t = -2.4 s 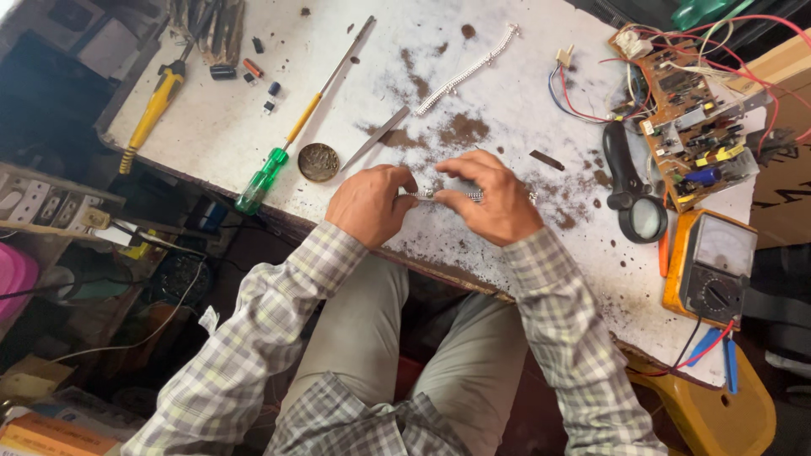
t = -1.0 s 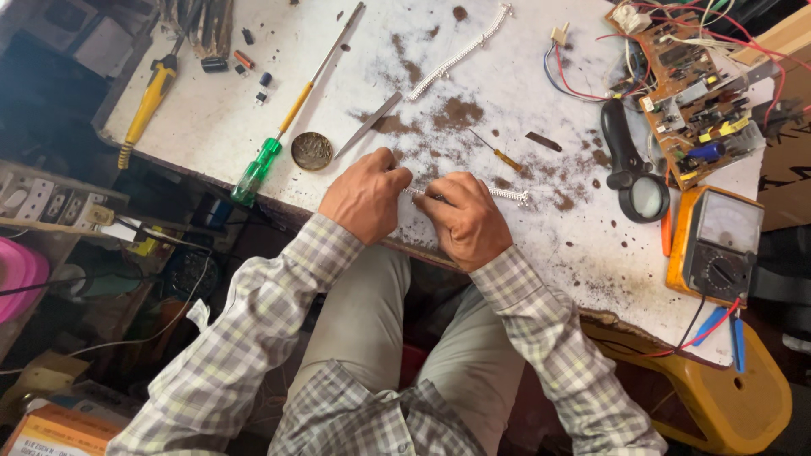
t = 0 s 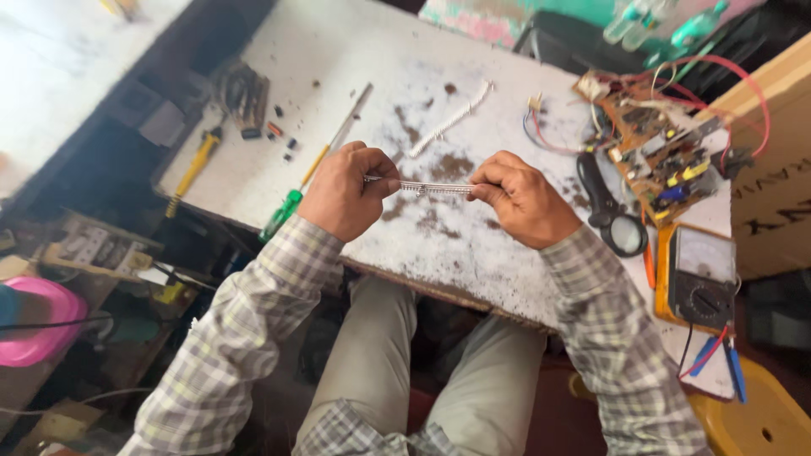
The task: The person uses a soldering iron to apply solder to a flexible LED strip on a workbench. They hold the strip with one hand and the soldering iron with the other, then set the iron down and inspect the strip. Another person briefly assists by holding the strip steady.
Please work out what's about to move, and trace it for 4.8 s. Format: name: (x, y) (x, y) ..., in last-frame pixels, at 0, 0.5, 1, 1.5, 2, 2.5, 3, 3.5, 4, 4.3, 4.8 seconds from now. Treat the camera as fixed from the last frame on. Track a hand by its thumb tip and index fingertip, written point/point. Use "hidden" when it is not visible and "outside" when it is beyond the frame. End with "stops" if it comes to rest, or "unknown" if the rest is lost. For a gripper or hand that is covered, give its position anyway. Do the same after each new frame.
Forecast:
silver chain strip: (433, 187) (427, 161) (399, 115) (411, 61) (400, 54) (430, 51) (447, 79) (447, 79) (447, 79) (447, 79) hidden
left hand: (391, 187)/(390, 180) (375, 163)/(366, 156) (362, 80)/(362, 84) (370, 21)/(361, 22) (374, 26)/(392, 22) (392, 26)/(415, 8) (381, 167)/(380, 157) (403, 325)/(406, 317) (430, 304)/(430, 296) (432, 277)/(433, 262) (434, 250)/(419, 220)
right hand: (474, 192)/(474, 191) (482, 168)/(476, 169) (438, 125)/(426, 118) (428, 32)/(439, 50) (399, 33)/(398, 27) (406, 47)/(382, 36) (521, 218)/(522, 212) (611, 348)/(609, 336) (602, 352)/(601, 339) (602, 369)/(601, 356) (567, 348)/(569, 338)

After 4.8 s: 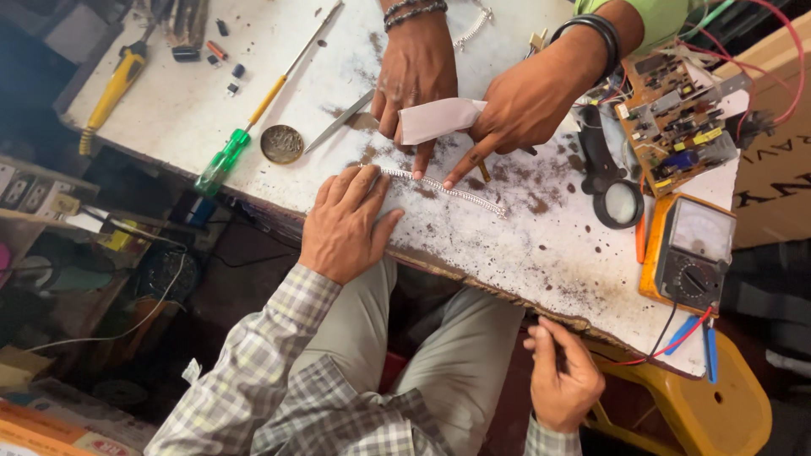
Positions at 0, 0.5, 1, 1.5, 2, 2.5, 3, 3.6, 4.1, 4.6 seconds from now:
small amber-handled screwdriver: (483, 168) (483, 168) (483, 168) (483, 168) (479, 156) (475, 208) (438, 214) (431, 212) stops
left hand: (399, 214)/(383, 176) (400, 203)/(385, 159) (415, 212)/(408, 166) (430, 216)/(421, 160) (428, 217)/(419, 159) (429, 221)/(418, 167) (427, 218)/(421, 164) (404, 206)/(417, 161) stops
right hand: (541, 330)/(545, 319) (482, 216)/(486, 206) (471, 197)/(472, 184) (454, 183)/(446, 168) (472, 158)/(488, 148) (479, 201)/(472, 202) (437, 206)/(438, 213) (426, 206)/(427, 220) stops

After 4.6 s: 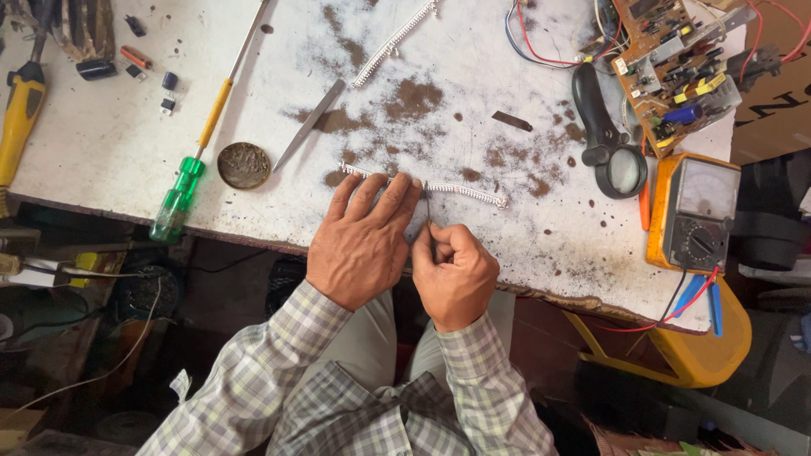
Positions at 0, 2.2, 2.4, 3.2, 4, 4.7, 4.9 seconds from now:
small amber-handled screwdriver: (428, 219) (527, 166) stops
yellow soldering iron: (22, 110) (333, 322) (541, 380) (743, 411) (754, 419) (735, 412) (701, 397)
left hand: (401, 234)/(412, 179) (386, 405)/(369, 390) (550, 455)/(541, 430) (490, 281)/(484, 266) (487, 278)/(478, 261) (483, 277)/(472, 261) (482, 277)/(470, 261)
right hand: (421, 229)/(431, 240) (396, 396)/(404, 382) (571, 365)/(551, 368) (719, 377)/(711, 385) (721, 384)/(721, 380) (707, 383)/(707, 377) (674, 370)/(678, 365)

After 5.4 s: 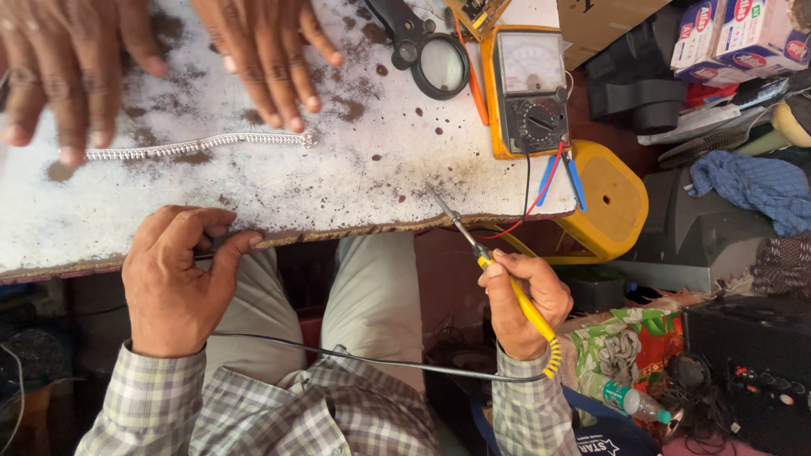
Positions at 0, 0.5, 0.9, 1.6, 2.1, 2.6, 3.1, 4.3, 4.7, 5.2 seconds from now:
yellow soldering iron: (513, 286) (512, 283) (509, 272) (504, 281) (464, 297) (485, 294) (449, 275) (443, 254) (444, 258) (434, 277)
left hand: (255, 235)/(225, 221) (253, 235)/(226, 223) (251, 235)/(225, 224) (250, 237)/(223, 225) (250, 232)/(223, 221) (233, 238)/(205, 223) (231, 206)/(112, 141) (252, 196)/(146, 128) (214, 229)/(148, 193) (170, 258)/(130, 233)
right hand: (495, 263)/(498, 258) (498, 261)/(500, 254) (493, 249)/(495, 241) (487, 256)/(495, 247) (449, 273)/(449, 256) (469, 270)/(480, 260) (439, 259)/(441, 252) (435, 246)/(442, 239) (435, 252)/(442, 243) (425, 266)/(428, 254)

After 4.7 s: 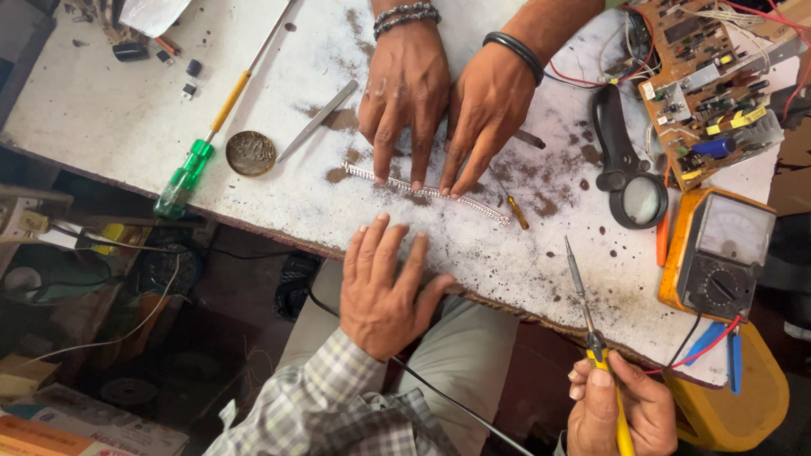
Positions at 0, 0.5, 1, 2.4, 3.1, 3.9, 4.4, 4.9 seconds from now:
yellow soldering iron: (611, 384) (603, 399) (534, 365) (528, 340) (499, 295) (471, 284) (462, 281) (462, 281)
left hand: (449, 276)/(422, 233) (410, 282)/(397, 255) (362, 264)/(357, 246) (401, 225)/(401, 193) (402, 227)/(409, 177) (395, 221)/(405, 176) stops
right hand: (604, 374)/(612, 368) (598, 384)/(604, 375) (528, 343)/(533, 334) (519, 313)/(521, 307) (485, 270)/(486, 264) (458, 260)/(465, 253) (448, 255)/(455, 250) (449, 255)/(458, 250)

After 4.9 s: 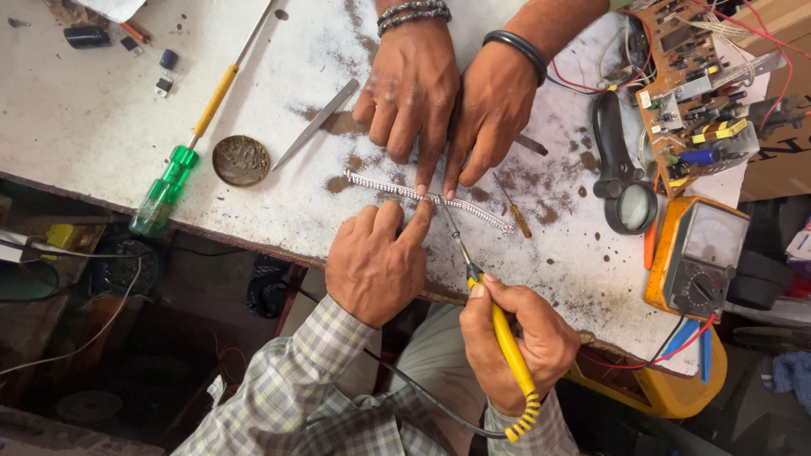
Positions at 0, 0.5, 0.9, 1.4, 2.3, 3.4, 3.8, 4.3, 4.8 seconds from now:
yellow soldering iron: (497, 315) (496, 314) (519, 293) (517, 292) (519, 293) (520, 296) (548, 314) (593, 362) (598, 369)
right hand: (481, 286)/(491, 282) (480, 283)/(489, 281) (497, 268)/(498, 257) (497, 267)/(502, 259) (500, 266)/(504, 260) (499, 265)/(503, 262) (529, 280)/(529, 275) (576, 325)/(575, 322) (584, 336)/(585, 333)

